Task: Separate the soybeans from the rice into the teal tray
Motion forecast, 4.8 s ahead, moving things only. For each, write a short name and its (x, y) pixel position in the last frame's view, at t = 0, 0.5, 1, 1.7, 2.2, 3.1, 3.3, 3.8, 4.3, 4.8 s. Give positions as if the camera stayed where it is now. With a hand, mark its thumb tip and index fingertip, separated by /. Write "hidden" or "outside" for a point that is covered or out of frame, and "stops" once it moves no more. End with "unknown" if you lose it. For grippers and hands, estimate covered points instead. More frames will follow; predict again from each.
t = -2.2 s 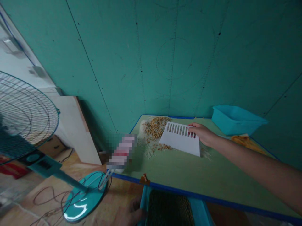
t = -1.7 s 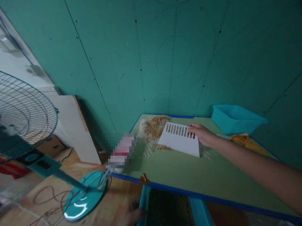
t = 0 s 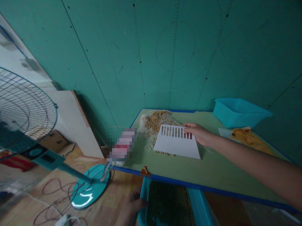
white slotted plastic scraper: (177, 141) (176, 147) (178, 158) (179, 164) (177, 165) (183, 137) (181, 138) (179, 142) (177, 149) (203, 152)
teal tray with beans: (175, 205) (173, 205) (174, 207) (174, 209) (174, 209) (172, 209) (172, 209) (172, 208) (173, 207) (181, 210)
left hand: (148, 203)/(152, 196) (149, 203)/(152, 198) (148, 202)/(151, 197) (149, 201)/(152, 196) (148, 201)/(151, 194) (146, 203)/(150, 196) (146, 203)/(150, 196) (147, 203)/(151, 196) (148, 202)/(151, 195) (157, 203)/(159, 197)
right hand: (183, 133)/(181, 130) (182, 138)/(180, 135) (184, 148)/(181, 144) (184, 152)/(183, 148) (182, 152)/(181, 149) (189, 130)/(189, 127) (188, 131)/(188, 127) (186, 135)/(184, 131) (184, 141)/(182, 136) (211, 143)/(209, 137)

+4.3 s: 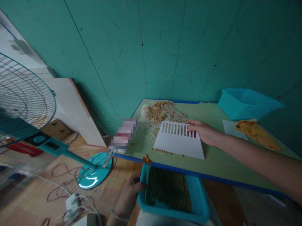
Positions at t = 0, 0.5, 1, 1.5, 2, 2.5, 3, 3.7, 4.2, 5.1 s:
white slotted plastic scraper: (179, 139) (205, 142) (208, 164) (201, 149) (194, 143) (186, 143) (188, 139) (185, 143) (185, 146) (184, 150)
teal tray with beans: (173, 192) (181, 194) (182, 194) (176, 190) (171, 188) (168, 187) stops
left hand: (149, 187)/(152, 181) (158, 188)/(160, 183) (158, 188)/(161, 180) (152, 187)/(155, 180) (147, 185)/(150, 178) (145, 185)/(148, 177) (144, 185)/(147, 178) stops
right hand: (187, 131)/(184, 127) (215, 134)/(213, 128) (214, 152)/(213, 147) (209, 139)/(207, 134) (203, 135)/(201, 130) (195, 134)/(194, 129) (196, 131)/(195, 127) (194, 135)/(192, 129) (193, 137)/(191, 132) (192, 140)/(190, 134)

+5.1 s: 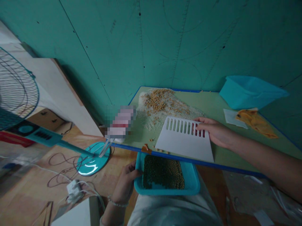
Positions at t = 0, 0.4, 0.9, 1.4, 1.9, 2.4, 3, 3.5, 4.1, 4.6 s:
white slotted plastic scraper: (185, 139) (186, 139) (186, 140) (186, 140) (185, 138) (183, 131) (185, 134) (187, 134) (177, 129) (171, 130)
teal tray with beans: (167, 174) (167, 174) (167, 174) (167, 174) (167, 174) (164, 172) (164, 173) (163, 172) (161, 173) (158, 171)
left hand: (144, 173)/(146, 168) (144, 173)/(146, 168) (144, 174)/(147, 167) (144, 174)/(147, 167) (144, 173)/(146, 167) (142, 172)/(145, 166) (142, 172)/(145, 166) (141, 173)/(144, 167) (140, 173)/(141, 168) (136, 172)/(138, 165)
right hand: (194, 129)/(192, 123) (194, 128)/(192, 123) (194, 129)/(192, 124) (194, 129)/(192, 124) (193, 128)/(192, 123) (192, 122)/(192, 117) (196, 124)/(194, 119) (196, 125)/(194, 120) (186, 121)/(184, 117) (177, 120)/(176, 116)

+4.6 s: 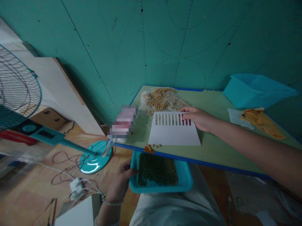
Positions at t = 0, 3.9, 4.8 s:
white slotted plastic scraper: (174, 129) (182, 118) (191, 118)
teal tray with beans: (161, 171) hidden (181, 177)
pile of soybeans and rice: (161, 101) (168, 110) (165, 111)
right hand: (181, 119)/(179, 115) (200, 113)/(195, 114) (201, 110)/(200, 107)

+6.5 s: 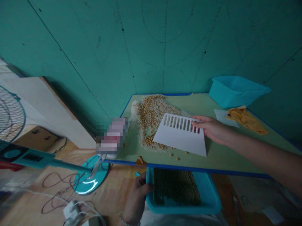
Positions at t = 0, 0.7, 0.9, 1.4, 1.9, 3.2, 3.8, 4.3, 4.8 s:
white slotted plastic scraper: (182, 134) (187, 131) (189, 132) (188, 132) (186, 136) (177, 141) (177, 147) (204, 131) (246, 159)
teal tray with beans: (182, 190) (185, 191) (186, 191) (185, 191) (185, 191) (184, 191) (184, 191) (187, 193) (199, 198)
left hand: (155, 188)/(157, 180) (158, 187)/(159, 180) (158, 187)/(159, 180) (158, 187)/(160, 181) (159, 188)/(161, 181) (157, 188)/(159, 180) (157, 188)/(159, 179) (161, 189)/(163, 181) (171, 190)/(172, 187)
right hand: (190, 124)/(188, 120) (196, 121)/(194, 118) (197, 121)/(195, 119) (193, 122)/(193, 119) (191, 124)/(190, 121) (182, 128)/(180, 125) (182, 132)/(180, 130) (215, 120)/(213, 115) (258, 147)/(256, 142)

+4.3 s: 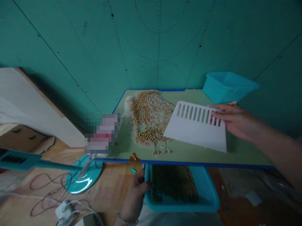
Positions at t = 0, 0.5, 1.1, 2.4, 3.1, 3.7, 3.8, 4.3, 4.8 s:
white slotted plastic scraper: (198, 126) (236, 152) (201, 140) (195, 136) (203, 129) (201, 135) (200, 136) (196, 140) (194, 141)
teal tray with beans: (181, 187) (192, 191) (174, 186) (168, 183) stops
left hand: (155, 185)/(157, 177) (165, 185)/(166, 183) (150, 185)/(152, 176) (145, 181)/(146, 173) (147, 181)/(148, 171) (148, 182)/(150, 172) (148, 182)/(150, 172) (147, 182)/(148, 175) (146, 182)/(147, 173)
right hand: (209, 115)/(206, 111) (247, 141)/(246, 136) (210, 128)/(209, 124) (204, 125)/(202, 120) (210, 118)/(211, 114) (208, 123)/(206, 119) (207, 123)/(205, 119) (203, 127)/(202, 122) (200, 128)/(198, 124)

